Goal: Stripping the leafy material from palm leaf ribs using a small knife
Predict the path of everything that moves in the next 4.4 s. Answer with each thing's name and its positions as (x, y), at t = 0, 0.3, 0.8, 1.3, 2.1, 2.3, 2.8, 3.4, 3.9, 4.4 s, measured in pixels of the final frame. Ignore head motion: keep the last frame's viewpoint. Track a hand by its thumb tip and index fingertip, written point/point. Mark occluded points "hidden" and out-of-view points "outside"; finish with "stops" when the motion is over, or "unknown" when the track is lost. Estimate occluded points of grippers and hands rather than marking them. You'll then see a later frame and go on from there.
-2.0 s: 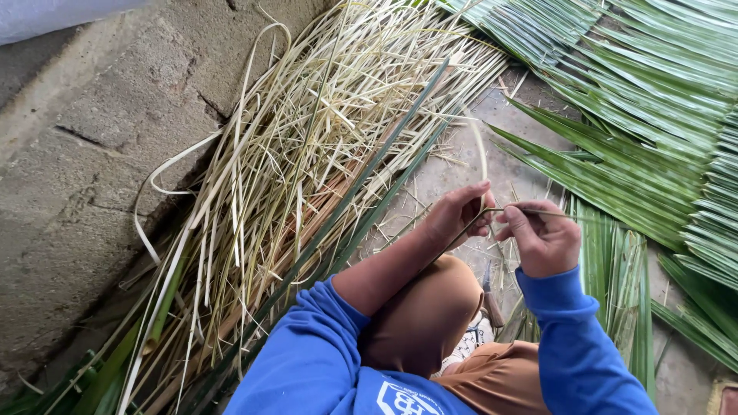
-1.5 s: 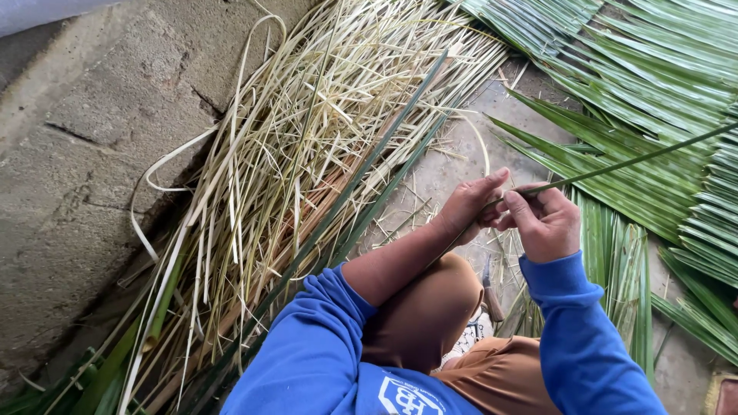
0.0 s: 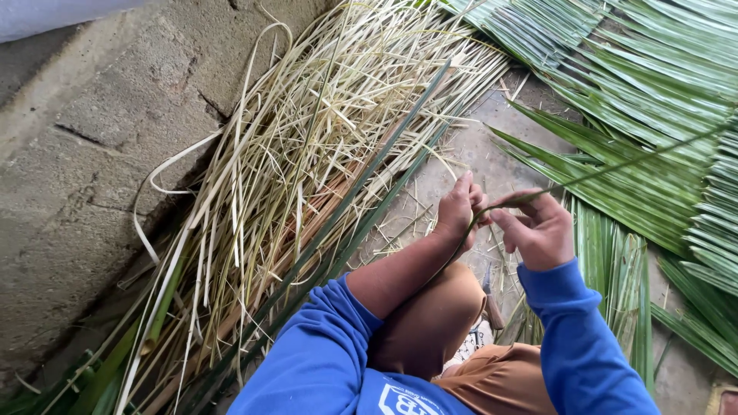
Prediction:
long green palm strip: (498, 204) (493, 203) (489, 206) (486, 209) (482, 210) (489, 203) (480, 210) (484, 196) (477, 203) (479, 196)
left hand: (466, 170)/(463, 200) (469, 170)/(467, 201) (466, 163)/(466, 192) (466, 154)/(470, 178) (460, 145)/(466, 179) (475, 146)/(484, 185) (464, 151)/(470, 182) (468, 159)/(472, 187) (457, 143)/(466, 168) (465, 161)/(472, 184)
right hand: (496, 214)/(503, 204) (485, 212)/(495, 201) (482, 217)/(492, 210) (471, 223)/(480, 216) (463, 225)/(475, 215) (481, 214)/(489, 205) (457, 229)/(468, 216) (469, 209)/(480, 199) (449, 220)/(462, 208) (468, 206)/(479, 198)

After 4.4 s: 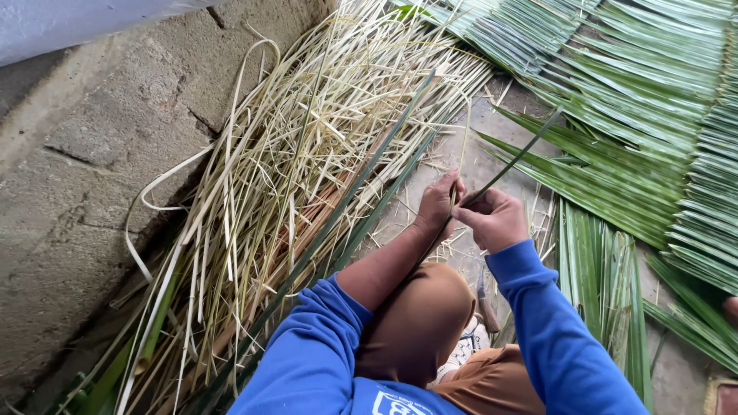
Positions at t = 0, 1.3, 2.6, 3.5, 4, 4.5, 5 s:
long green palm strip: (468, 202) (467, 199) (466, 200) (473, 201) (484, 193) (475, 195) (494, 191)
left hand: (453, 168)/(460, 190) (454, 161)/(458, 179) (454, 154)/(457, 175) (459, 158)/(465, 178) (470, 160)/(482, 183) (462, 158)/(464, 174) (475, 146)/(486, 169)
right hand: (457, 213)/(468, 204) (449, 211)/(461, 203) (444, 213)/(456, 202) (449, 218)/(460, 204) (450, 215)/(462, 203) (448, 211)/(461, 199) (477, 199)/(488, 191)

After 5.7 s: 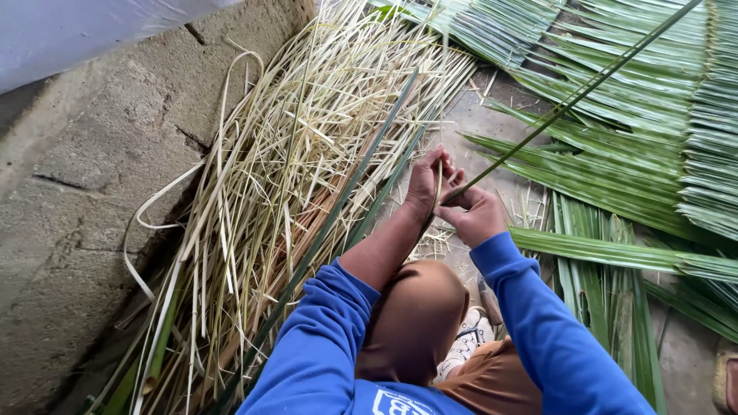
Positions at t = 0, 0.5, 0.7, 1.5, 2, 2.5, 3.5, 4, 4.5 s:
long green palm strip: (458, 193) (476, 178) (466, 185) (473, 180) (476, 188) (473, 191) (448, 209) (447, 211) (441, 215)
left hand: (439, 145)/(442, 157) (458, 154)/(464, 168) (450, 151)/(454, 164) (456, 152)/(464, 164) (462, 167)/(475, 181) (442, 162)/(451, 174) (413, 160)/(420, 168) (416, 187)/(422, 198) (398, 190)/(406, 195)
right hand: (431, 214)/(443, 201) (455, 195)/(466, 184) (446, 203)/(457, 189) (453, 197)/(464, 185) (450, 202)/(460, 190) (459, 192)/(455, 192) (440, 224)/(440, 210) (435, 217)/(436, 213) (423, 224)/(417, 224)

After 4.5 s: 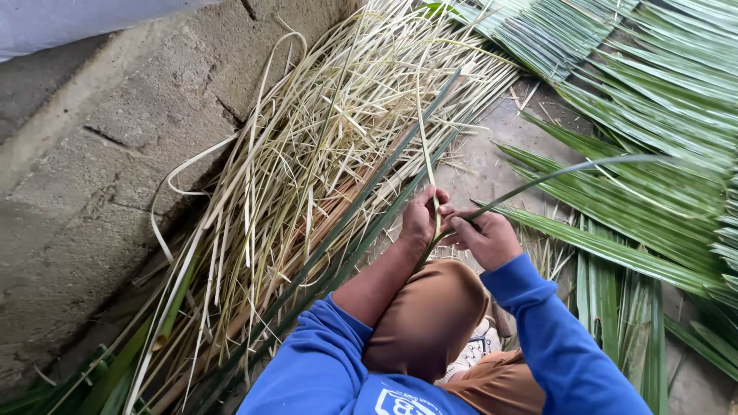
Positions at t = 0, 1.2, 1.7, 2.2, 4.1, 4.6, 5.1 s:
small knife with dark handle: (498, 316) (498, 316) (498, 316) (498, 316) (541, 348) (512, 235) (450, 258)
thin yellowish palm rib: hidden hidden hidden hidden (399, 259) (434, 235) (437, 236)
left hand: (430, 186)/(438, 192) (230, 272)/(222, 273) (359, 245)/(357, 227) (395, 281)/(398, 279) (398, 260)/(403, 250) (424, 245)/(432, 244) (440, 238)/(446, 242)

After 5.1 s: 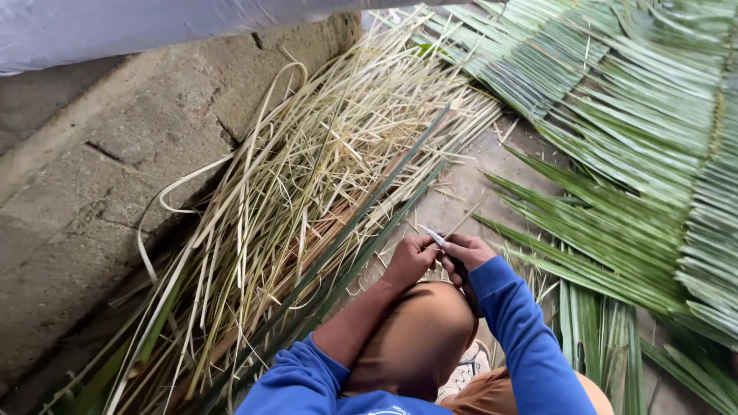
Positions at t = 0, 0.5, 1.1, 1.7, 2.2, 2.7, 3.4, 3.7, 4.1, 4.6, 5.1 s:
small knife with dark handle: (452, 258) (457, 262) (463, 261) (480, 255) (471, 266) (469, 266) (474, 260) (472, 261) (492, 258) (470, 266) (468, 267)
thin yellowish palm rib: (436, 244) (445, 249) (437, 260) (416, 253) (453, 250) (450, 255) (425, 275) (421, 278) (393, 288) (444, 252) (450, 252)
left hand: (439, 246)/(444, 250) (438, 253)/(443, 254) (429, 264)/(434, 265) (412, 260)/(415, 254) (449, 247)/(453, 252) (444, 253)/(449, 254) (417, 276)/(422, 273) (414, 281)/(419, 277) (390, 287)/(394, 283) (436, 256)/(441, 251) (447, 253)/(449, 248)
right hand: (450, 242)/(445, 236) (453, 249)/(450, 246) (458, 247)/(457, 246) (477, 236)/(469, 231) (464, 251)/(453, 237) (467, 252)/(456, 240) (471, 250)/(461, 238) (471, 252)/(461, 240) (492, 241)/(483, 229) (466, 253)/(455, 238) (463, 256)/(451, 241)

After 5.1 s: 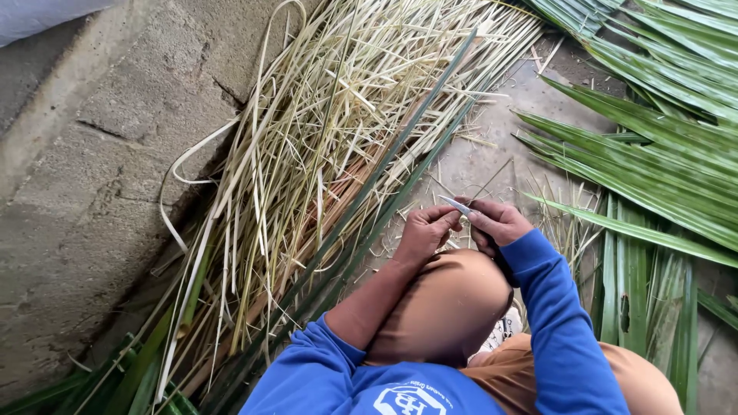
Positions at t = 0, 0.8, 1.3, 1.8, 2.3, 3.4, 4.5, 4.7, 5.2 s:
small knife with dark handle: (480, 228) (480, 225) (480, 221) (485, 222) (493, 224) (485, 226) (530, 221) (495, 230) (478, 225)
thin yellowish palm rib: (459, 213) (457, 214) (446, 224) (431, 239) (422, 233) (439, 229) (407, 247) (423, 234) (454, 207)
left hand: (456, 214)/(458, 209) (451, 218)/(454, 211) (443, 231)/(446, 222) (425, 247)/(428, 238) (416, 237)/(423, 231) (438, 238)/(442, 229) (407, 251)/(409, 247) (417, 236)/(422, 233) (447, 211)/(451, 207)
right hand: (474, 216)/(461, 200) (475, 210)/(467, 207) (479, 209)/(471, 204) (482, 210)/(474, 202) (489, 208)/(482, 194) (481, 212)/(478, 204) (527, 194)/(526, 185) (489, 210)/(485, 197) (475, 211)/(467, 198)

